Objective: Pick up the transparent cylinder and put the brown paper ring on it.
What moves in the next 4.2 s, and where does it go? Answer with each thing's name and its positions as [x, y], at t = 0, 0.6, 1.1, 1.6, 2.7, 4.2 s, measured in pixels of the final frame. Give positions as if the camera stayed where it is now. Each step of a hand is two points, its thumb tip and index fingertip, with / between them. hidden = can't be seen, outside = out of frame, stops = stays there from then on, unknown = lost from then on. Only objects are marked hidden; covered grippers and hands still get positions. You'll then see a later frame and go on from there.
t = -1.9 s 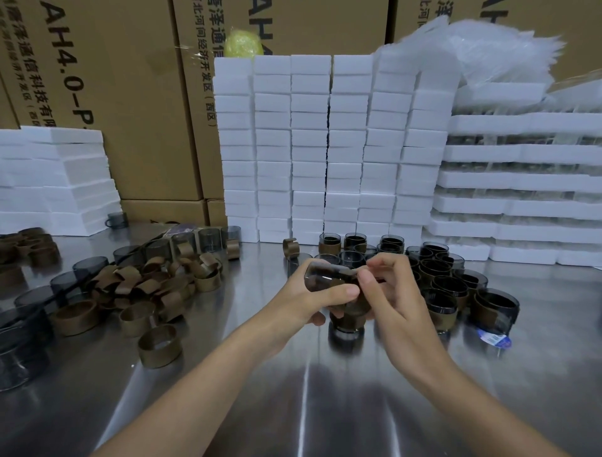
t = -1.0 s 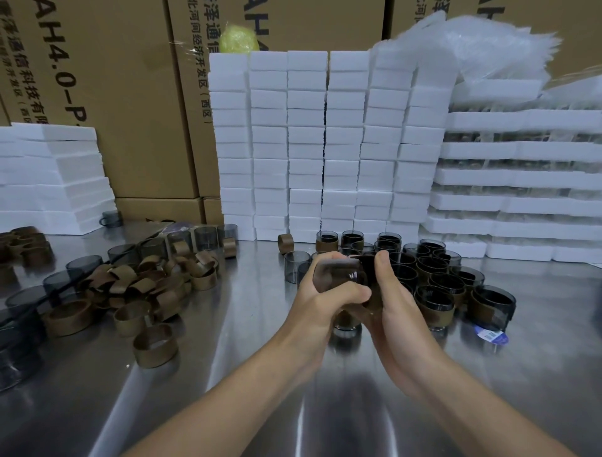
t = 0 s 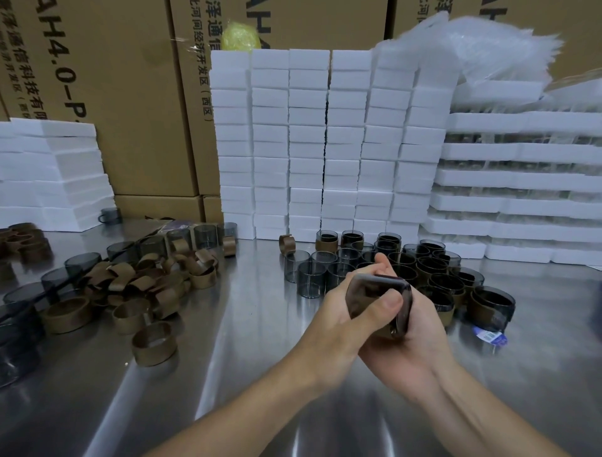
smoky transparent cylinder: [378, 303] [331, 277] [336, 300] [365, 284] [361, 284] [345, 272]
brown paper ring: [393, 316] [329, 286] [328, 311] [367, 287] [361, 285] [345, 277]
left hand: [390, 292]/[387, 272] [308, 235]/[345, 249] [314, 250]/[349, 247] [298, 232]/[343, 249] [355, 257]/[356, 259] [356, 262]/[354, 259]
right hand: [382, 269]/[375, 245] [324, 299]/[338, 258] [319, 326]/[327, 273] [376, 253]/[337, 266] [373, 267]/[322, 287] [378, 253]/[340, 268]

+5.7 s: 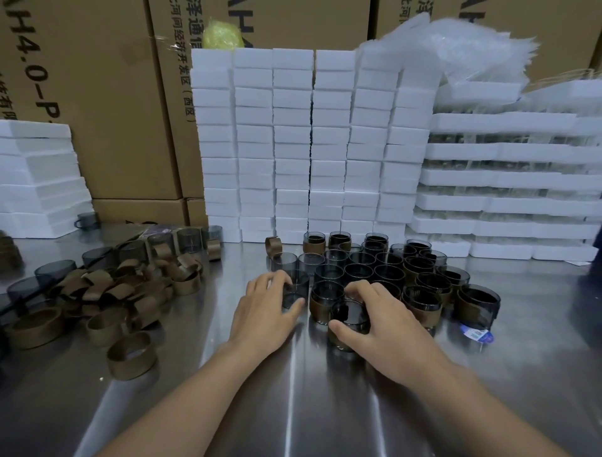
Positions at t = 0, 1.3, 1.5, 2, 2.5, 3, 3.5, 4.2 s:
smoky transparent cylinder: [294, 290] [320, 243] [318, 246] [336, 251] [335, 252] [340, 255] [330, 261] [322, 272]
left hand: [302, 295]/[292, 285] [300, 239]/[339, 257] [298, 244]/[342, 262] [312, 244]/[350, 263] [327, 244]/[336, 240] [332, 246]/[341, 240] [319, 248]/[326, 246] [323, 253]/[316, 242]
right hand: [329, 320]/[342, 290] [330, 306]/[346, 233] [331, 305]/[344, 234] [327, 306]/[342, 232] [328, 307]/[335, 235] [352, 258]/[354, 224] [317, 279]/[305, 278] [340, 270]/[333, 250]

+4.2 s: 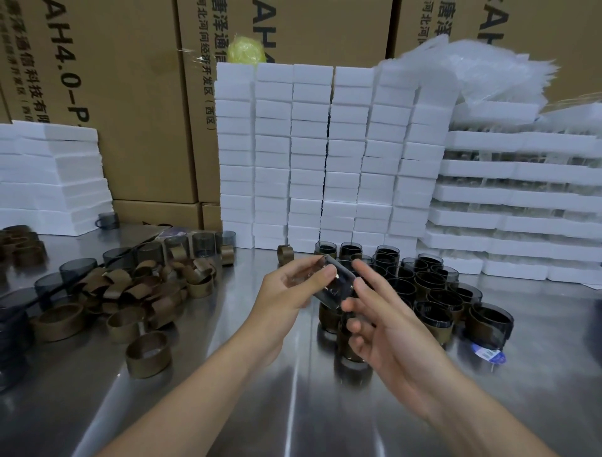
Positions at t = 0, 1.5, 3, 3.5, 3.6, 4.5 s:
smoky transparent cylinder: [336, 283] [384, 282] [390, 285] [375, 283] [372, 284] [372, 306]
brown paper ring: [161, 312] [230, 334] [351, 331] [347, 306] [345, 303] [365, 324]
left hand: [338, 265]/[331, 253] [257, 311]/[249, 291] [365, 299]/[361, 307] [341, 294]/[352, 293] [342, 289]/[358, 289] [344, 262]/[365, 295]
right hand: [354, 282]/[347, 262] [382, 276]/[377, 278] [360, 314]/[394, 263] [328, 326]/[378, 257] [324, 329]/[373, 258] [332, 320]/[367, 273]

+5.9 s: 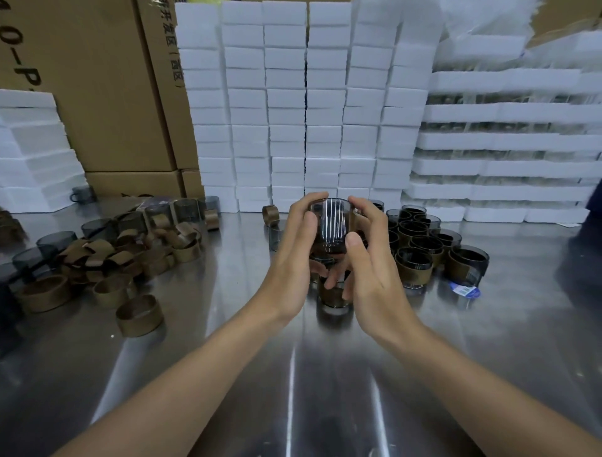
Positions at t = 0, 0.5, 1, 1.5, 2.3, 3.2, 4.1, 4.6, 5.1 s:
smoky transparent cylinder: [331, 229] [351, 242] [349, 239] [343, 225] [350, 246] hidden hidden hidden [293, 213]
brown paper ring: [331, 243] [370, 245] [368, 240] [349, 227] [351, 246] hidden hidden hidden [293, 218]
left hand: [313, 211]/[333, 196] [323, 228]/[346, 225] [321, 220]/[342, 228] [338, 216]/[337, 204] [315, 221]/[341, 237] unknown
right hand: [350, 234]/[350, 200] [335, 245]/[346, 224] [330, 244]/[347, 221] [323, 247]/[351, 185] [344, 248]/[346, 216] unknown

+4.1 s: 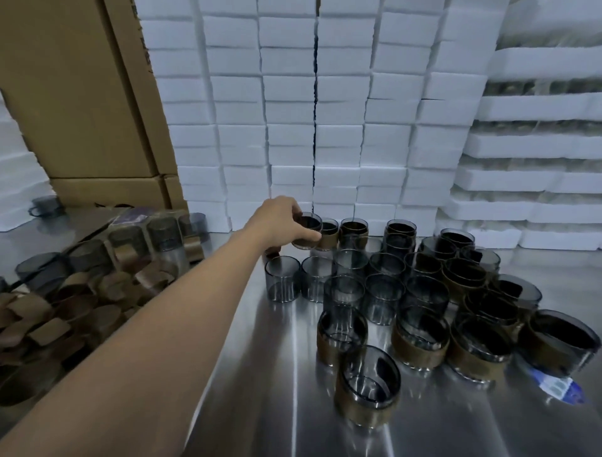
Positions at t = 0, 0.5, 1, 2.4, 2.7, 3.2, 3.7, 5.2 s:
smoky transparent cylinder: [283, 278] [283, 278] [283, 278] [338, 302] [372, 309] [333, 285] [384, 314] [395, 318]
brown paper ring: [272, 250] [272, 250] hidden outside stops

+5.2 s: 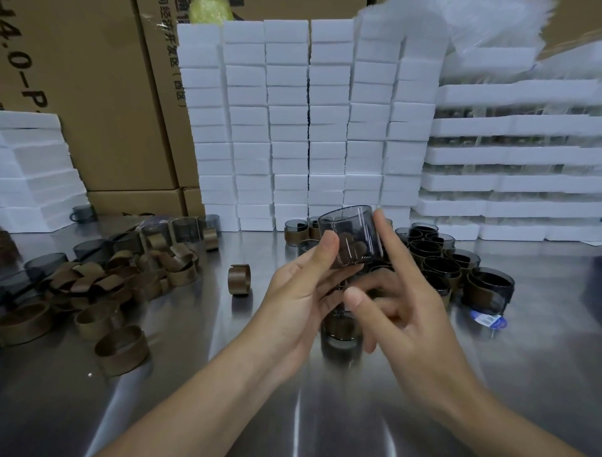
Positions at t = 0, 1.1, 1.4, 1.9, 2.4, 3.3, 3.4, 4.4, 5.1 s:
smoky transparent cylinder: [351, 236] [388, 235] [365, 262] [377, 265] [393, 279] [380, 288] [380, 287] [338, 269] [335, 265]
brown paper ring: [239, 279] [239, 279] [241, 281] [319, 270] [352, 276] [367, 312] [369, 310] [337, 268] [332, 260]
left hand: [339, 234]/[358, 241] [298, 246]/[294, 223] [252, 287]/[249, 263] [312, 254]/[333, 232] [361, 289]/[352, 254] [342, 242]/[359, 253] [347, 243]/[363, 252] [315, 239]/[371, 275] [319, 233]/[373, 265]
right hand: [353, 291]/[387, 209] [413, 231]/[365, 261] [365, 275]/[350, 266] [352, 297]/[368, 225] [333, 309]/[387, 246] [342, 308]/[367, 250] [345, 303]/[369, 245] [335, 281]/[352, 246] [324, 300]/[345, 240]

